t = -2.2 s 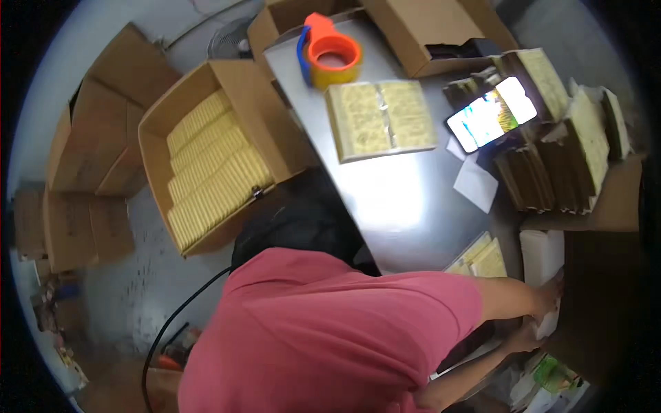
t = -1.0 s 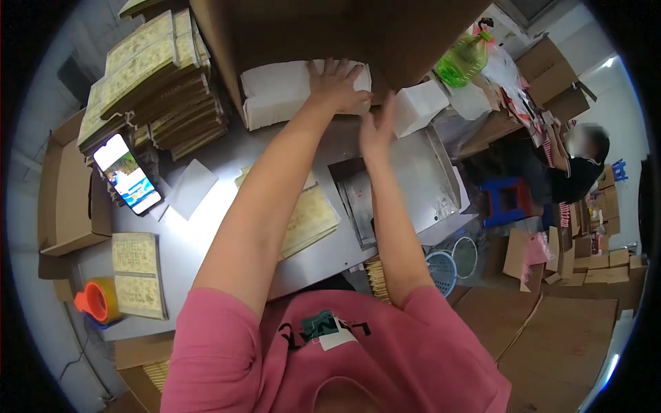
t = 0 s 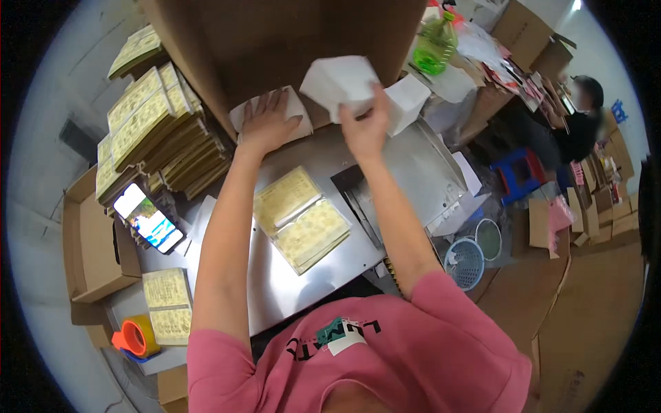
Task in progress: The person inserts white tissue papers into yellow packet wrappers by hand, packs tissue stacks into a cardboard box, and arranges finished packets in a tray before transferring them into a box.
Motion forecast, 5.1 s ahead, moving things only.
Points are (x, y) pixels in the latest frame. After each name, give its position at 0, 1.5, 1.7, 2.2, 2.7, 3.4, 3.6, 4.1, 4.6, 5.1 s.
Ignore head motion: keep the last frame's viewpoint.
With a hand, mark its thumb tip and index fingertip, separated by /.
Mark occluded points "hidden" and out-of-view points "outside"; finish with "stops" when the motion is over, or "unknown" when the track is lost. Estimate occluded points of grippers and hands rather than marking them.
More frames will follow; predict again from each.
white tissue stack: (341, 85) (417, 122) stops
white tissue stack: (271, 117) (298, 111) (296, 110) (366, 125) (438, 146) stops
left hand: (298, 119)/(284, 90) (255, 120)/(256, 118) (269, 108)/(263, 116) (362, 138)/(335, 97) (447, 165)/(462, 131) (325, 185)/(306, 152) (323, 216)/(302, 184) (314, 240)/(311, 225) (349, 225)/(349, 215) (433, 148)/(439, 137)
right hand: (347, 109)/(379, 87) (283, 102)/(311, 72) (299, 94)/(319, 85) (381, 145)/(392, 119) (447, 174)/(446, 162) (441, 154)/(455, 141) (438, 146)/(448, 137) (445, 148)/(449, 144) (451, 145)/(455, 145) (453, 144)/(455, 143)

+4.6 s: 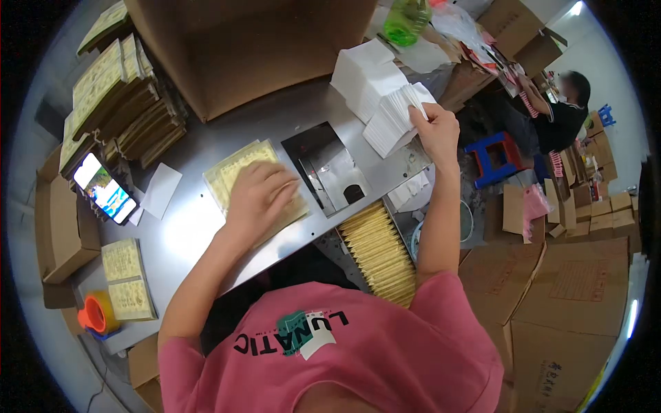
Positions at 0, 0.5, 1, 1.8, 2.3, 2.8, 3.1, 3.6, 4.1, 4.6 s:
yellow packet wrapper: (255, 190) (254, 189) (254, 189) (254, 189) (254, 189) (257, 193) (255, 195) (247, 199) (248, 198) (266, 174)
folded white tissues: hidden (418, 103) (414, 102) (370, 148) (270, 195) (247, 165) (249, 165) (232, 177) (241, 201) hidden
left hand: (291, 188)/(292, 178) (390, 111)/(397, 100) (396, 103)/(403, 94) (378, 157)/(372, 148) (256, 199)/(265, 199) (251, 209)/(245, 205) (252, 211)/(246, 208) (252, 211)/(244, 201) (248, 217)/(235, 206) (275, 193)/(271, 185)
right hand: (411, 110)/(417, 111) (413, 109)/(418, 109) (408, 108)/(415, 97) (390, 137)/(391, 119) (277, 193)/(271, 196) (253, 157)/(263, 159) (252, 159)/(264, 157) (234, 183)/(240, 170) (245, 192)/(254, 192) (406, 112)/(414, 110)

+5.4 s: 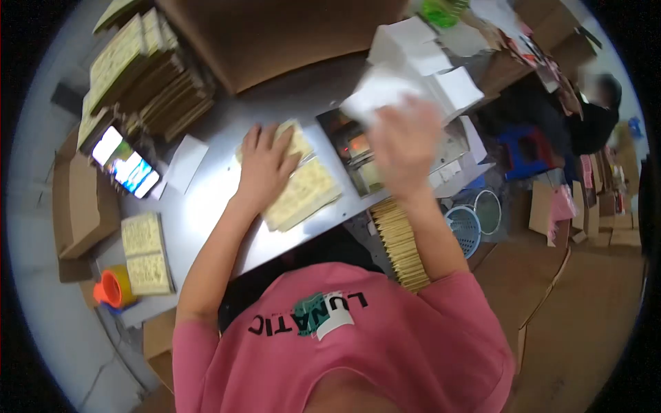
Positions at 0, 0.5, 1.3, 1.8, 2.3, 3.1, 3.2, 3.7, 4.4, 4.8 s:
yellow packet wrapper: (289, 176) (281, 174) (274, 179) (271, 180) (282, 173) (286, 171) (292, 167) (319, 157) (275, 176) (265, 180)
folded white tissues: (382, 95) (297, 175) (293, 182) (270, 180) hidden hidden hidden hidden hidden hidden
folded white tissues: hidden hidden hidden hidden (452, 86) (453, 90) (454, 89) (448, 93) (290, 137) (272, 155)
left hand: (289, 156)/(286, 132) (269, 176)/(269, 165) (264, 216)/(262, 190) (268, 214)/(267, 204) (273, 188)/(271, 179) (279, 185)/(276, 177) (301, 171)/(302, 161) (438, 84)/(435, 46) (274, 191)/(270, 186) (269, 189)/(267, 186)
right hand: (378, 132)/(379, 120) (310, 191)/(285, 181) (288, 204)/(269, 179) (298, 166)/(299, 164) (452, 98)/(455, 100) (455, 100)/(458, 102) (454, 100)/(459, 99) (458, 109)/(466, 93) (308, 155)/(302, 143) (306, 163)/(292, 165)

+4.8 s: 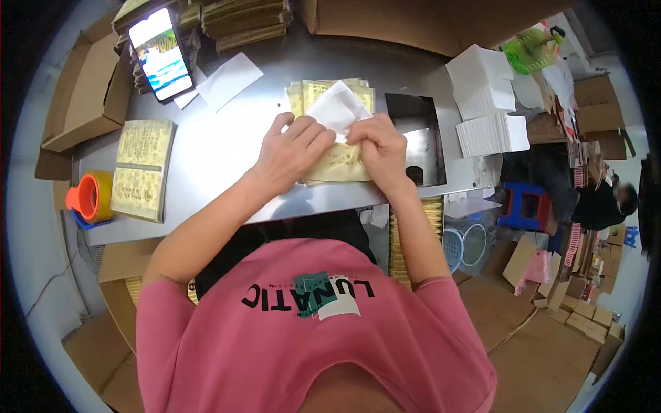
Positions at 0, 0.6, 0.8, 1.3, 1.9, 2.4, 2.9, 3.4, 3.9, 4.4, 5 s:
yellow packet wrapper: (337, 132) (337, 132) (333, 136) (357, 137) (414, 150) (431, 150) hidden hidden hidden hidden hidden
yellow packet wrapper: hidden hidden hidden hidden (334, 131) (339, 146) (331, 140) (335, 138) stops
folded white tissues: (339, 110) (329, 124) hidden hidden hidden hidden hidden hidden hidden hidden hidden
folded white tissues: hidden hidden hidden hidden (505, 133) (373, 142) (340, 164) (338, 136) hidden hidden hidden
folded white tissues: hidden hidden hidden hidden hidden hidden hidden hidden (504, 135) (504, 131) (337, 124)
left hand: (323, 144)/(324, 139) (324, 147)/(313, 137) (330, 155)/(319, 135) (341, 149)/(340, 138) (398, 124)/(402, 106) (336, 131)/(349, 112) (321, 128)/(332, 112) (308, 199)/(312, 170) (317, 168)/(319, 158) (321, 151)/(320, 140) (327, 150)/(318, 144)
right hand: (367, 134)/(353, 129) (340, 129)/(345, 128) (346, 144)/(344, 130) (500, 132)/(514, 130) (509, 139)/(507, 143) (363, 166)/(363, 146) (343, 192)/(325, 177) (318, 152)/(325, 125) (492, 132)/(496, 138) (503, 140)/(506, 142) (367, 124)/(352, 114)

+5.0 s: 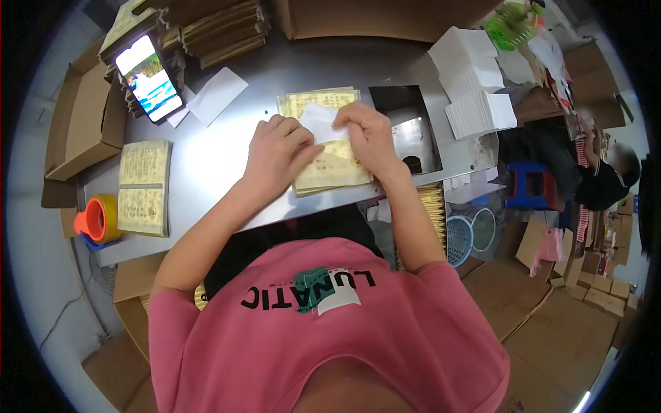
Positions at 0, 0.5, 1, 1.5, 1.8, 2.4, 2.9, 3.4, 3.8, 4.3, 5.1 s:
yellow packet wrapper: (326, 140) (324, 142) (383, 127) (417, 142) (417, 142) hidden hidden hidden hidden hidden hidden
yellow packet wrapper: hidden hidden (321, 138) (330, 145) (320, 139) (325, 136) (327, 135) (326, 129) (327, 129) (325, 137) (402, 149)
folded white tissues: hidden hidden (490, 104) (499, 108) (347, 143) (321, 137) hidden hidden hidden hidden hidden
folded white tissues: hidden hidden hidden hidden hidden hidden hidden (488, 109) (393, 71) hidden hidden
left hand: (316, 150)/(306, 145) (317, 156)/(305, 146) (388, 141)/(390, 135) (371, 128)/(378, 118) (310, 134)/(319, 122) (306, 191)/(306, 159) (308, 172)/(307, 160) (313, 149)/(311, 140) (312, 146)/(305, 144) (315, 153)/(305, 142) (401, 139)/(400, 130)
right hand: (353, 120)/(337, 112) (333, 154)/(331, 151) (491, 110)/(495, 111) (486, 117)/(493, 114) (344, 169)/(336, 149) (313, 149)/(318, 123) (469, 106)/(478, 110) (491, 119)/(488, 121) (416, 106)/(411, 94) (331, 136)/(329, 129) (488, 118)/(486, 122)

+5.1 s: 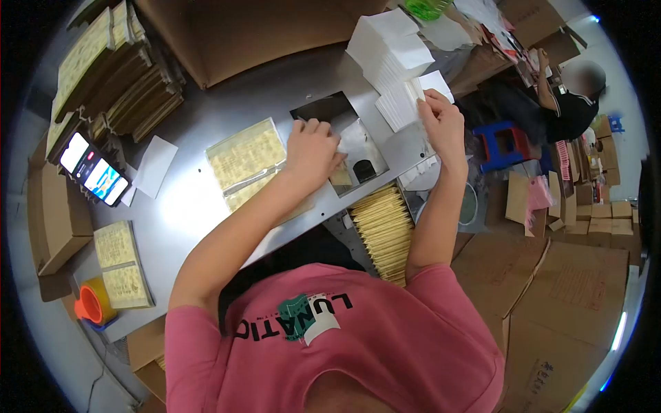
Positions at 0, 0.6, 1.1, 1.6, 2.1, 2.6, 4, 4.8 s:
yellow packet wrapper: (257, 176) (255, 177) (253, 175) (255, 175) (255, 173) (247, 183) (321, 161) hidden
folded white tissues: (417, 93) (264, 198) (254, 173) hidden hidden hidden hidden hidden
folded white tissues: hidden hidden hidden (411, 93) (413, 88) (253, 161) hidden hidden
folded white tissues: hidden hidden hidden hidden hidden hidden (266, 173) (264, 199)
left hand: (335, 153)/(331, 145) (240, 170)/(241, 156) (255, 240)/(242, 211) (247, 212)/(244, 204) (244, 193)/(238, 187) (249, 198)/(239, 187) (193, 191)/(194, 173) (252, 174)/(249, 161)
right hand: (421, 101)/(421, 105) (277, 215)/(253, 215) (246, 195)/(239, 178) (414, 102)/(421, 104) (407, 104)/(402, 98) (265, 152)/(260, 150) (285, 188)/(272, 174) (276, 214)/(250, 210)

